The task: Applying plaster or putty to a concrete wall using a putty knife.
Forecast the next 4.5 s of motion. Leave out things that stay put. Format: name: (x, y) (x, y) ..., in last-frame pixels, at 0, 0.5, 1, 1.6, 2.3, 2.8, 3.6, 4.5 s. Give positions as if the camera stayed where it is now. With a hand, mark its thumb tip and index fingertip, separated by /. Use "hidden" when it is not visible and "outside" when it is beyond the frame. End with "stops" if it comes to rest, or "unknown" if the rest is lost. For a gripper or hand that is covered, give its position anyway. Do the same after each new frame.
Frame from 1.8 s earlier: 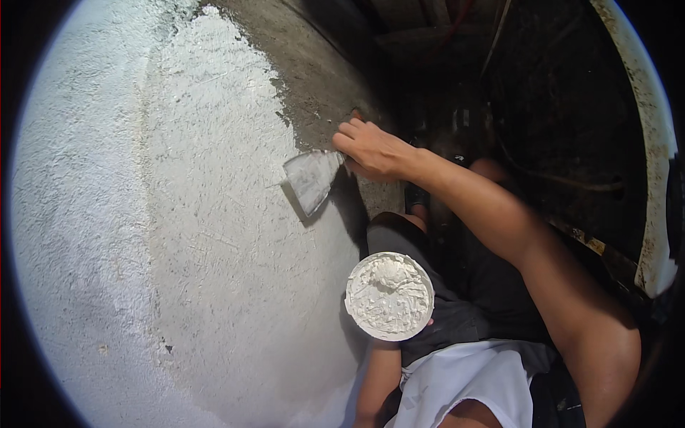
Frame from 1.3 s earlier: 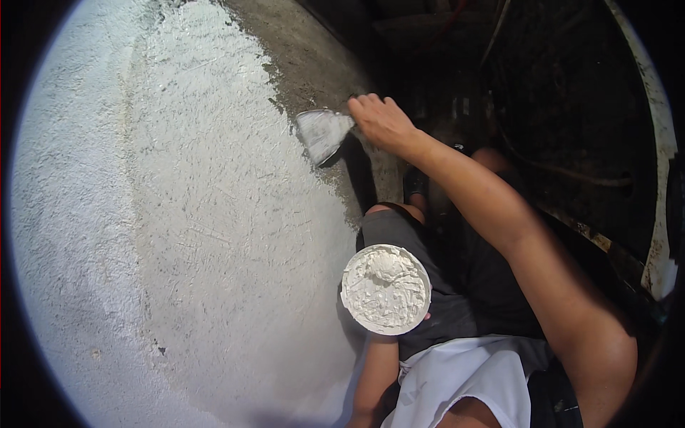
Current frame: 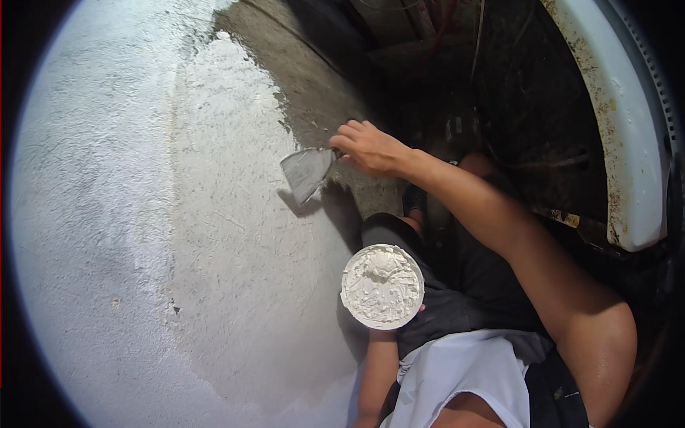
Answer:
metal putty knife with black handle: (312, 168) (320, 166) (339, 139) (352, 95) (327, 118) (315, 101) (351, 97) (317, 139)
left hand: (362, 303)/(386, 265) (360, 281)/(397, 260) (357, 288)/(392, 267) stops
right hand: (347, 158)/(337, 145) (356, 149)/(350, 144) (369, 139)/(365, 134) (380, 113)/(375, 101) (364, 129)/(360, 122) (355, 111)/(350, 101) (379, 125)/(374, 129) (346, 146)/(337, 128)

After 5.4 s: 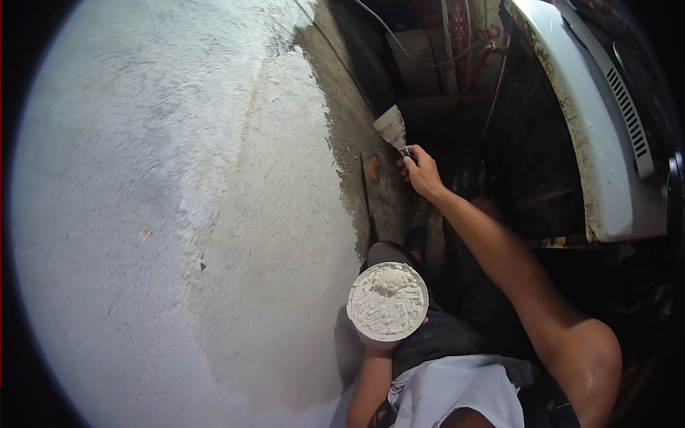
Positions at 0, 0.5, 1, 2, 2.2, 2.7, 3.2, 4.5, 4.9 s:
metal putty knife with black handle: (395, 134) (449, 195) (454, 179) (471, 218) (482, 223) (436, 231) (466, 209) (415, 233) (399, 233)
round tub of white putty: (387, 302) (389, 299) (391, 250) (393, 241) (398, 244) (398, 243) (407, 247) (399, 244) (400, 244)
left hand: (351, 303)/(384, 278) (354, 301)/(388, 273) (361, 258)/(384, 226) (364, 247)/(382, 220) (368, 249)/(385, 221) (368, 249)/(385, 222) (373, 248)/(394, 225) (360, 254)/(386, 225) (360, 253)/(389, 222)
right hand: (406, 157)/(403, 151) (463, 224)/(464, 214) (463, 210)/(465, 206) (487, 252)/(487, 238) (491, 260)/(492, 245) (456, 270)/(457, 251) (479, 247)/(480, 228) (451, 264)/(447, 240) (436, 261)/(427, 238)

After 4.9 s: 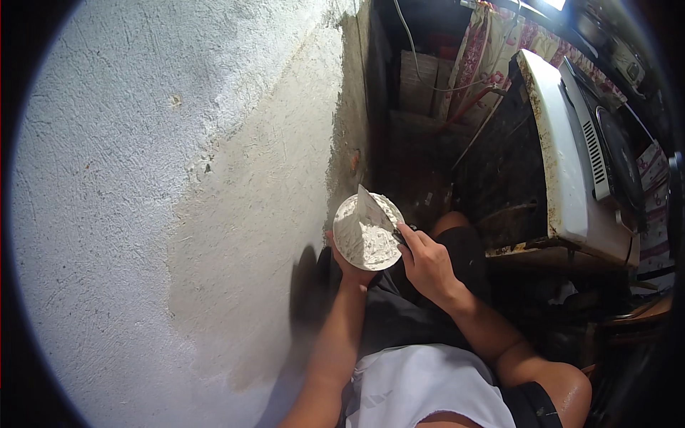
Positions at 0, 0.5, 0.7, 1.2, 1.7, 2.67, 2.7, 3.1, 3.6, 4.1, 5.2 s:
metal putty knife with black handle: (378, 215) (382, 219) (382, 220) (391, 220) (417, 198) (379, 67) (376, 62) (349, 50) (353, 62) (338, 45) (333, 55)
right hand: (405, 249)/(403, 224) (407, 254)/(404, 230) (406, 254)/(403, 231) (414, 248)/(408, 237) (436, 228)/(426, 227) (383, 94)/(380, 88) (382, 91)/(381, 84) (359, 76)/(364, 67) (362, 85)/(364, 80) (347, 74)/(353, 65) (346, 87)/(350, 69)

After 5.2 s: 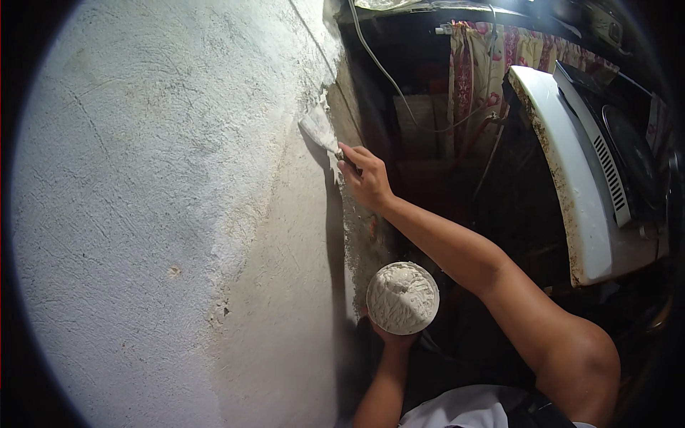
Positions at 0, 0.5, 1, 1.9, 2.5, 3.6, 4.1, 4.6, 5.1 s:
metal putty knife with black handle: (323, 134) (332, 131) (343, 116) (347, 124) (348, 120) (357, 129) (351, 142) (377, 142) (322, 130)
right hand: (344, 165)/(343, 145) (364, 152)/(360, 133) (362, 135)/(353, 149) (372, 139)/(373, 155) (370, 130)/(373, 144) (381, 136)/(382, 152) (375, 150)/(374, 165) (385, 177)/(386, 173) (360, 138)/(356, 130)

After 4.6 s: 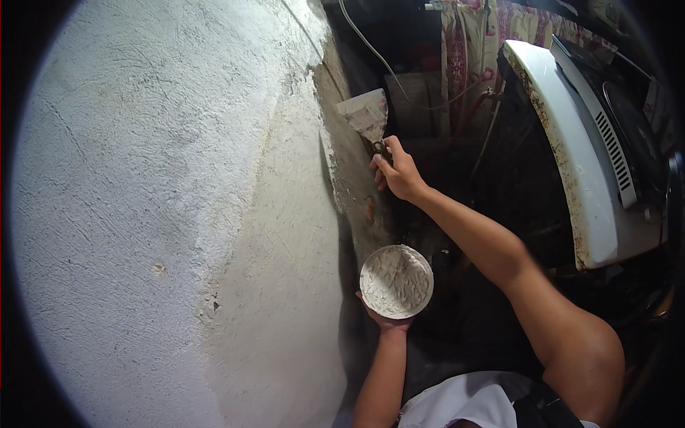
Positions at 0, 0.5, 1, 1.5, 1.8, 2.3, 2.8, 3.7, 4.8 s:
metal putty knife with black handle: (368, 120) (310, 111) (305, 99) (400, 147) (422, 251) (423, 274) (441, 283) (446, 294) (423, 231)
right hand: (378, 156)/(380, 152) (350, 117)/(346, 108) (346, 106)/(343, 99) (415, 175)/(421, 168) (448, 277)/(451, 270) (444, 293)/(452, 286) (471, 286)/(481, 287) (472, 295)/(483, 298) (448, 263)/(445, 264)

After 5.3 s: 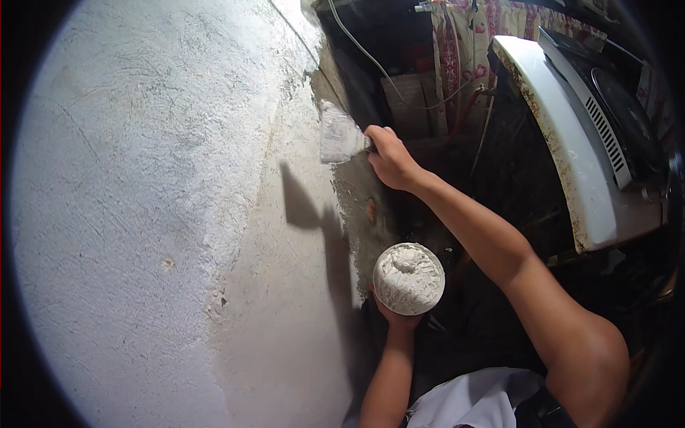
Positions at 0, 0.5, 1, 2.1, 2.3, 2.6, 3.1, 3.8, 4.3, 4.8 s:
metal putty knife with black handle: (345, 137) (310, 108) (307, 100) (304, 114) (318, 122) (305, 109) (312, 105) (308, 110) (299, 111) (304, 116)
right hand: (374, 155)/(366, 140) (343, 125)/(339, 117) (344, 121)/(342, 115) (338, 139)/(338, 135) (355, 140)/(355, 138) (344, 128)/(341, 124) (349, 122)/(347, 117) (341, 133)/(339, 130) (341, 133)/(339, 129) (347, 135)/(345, 132)

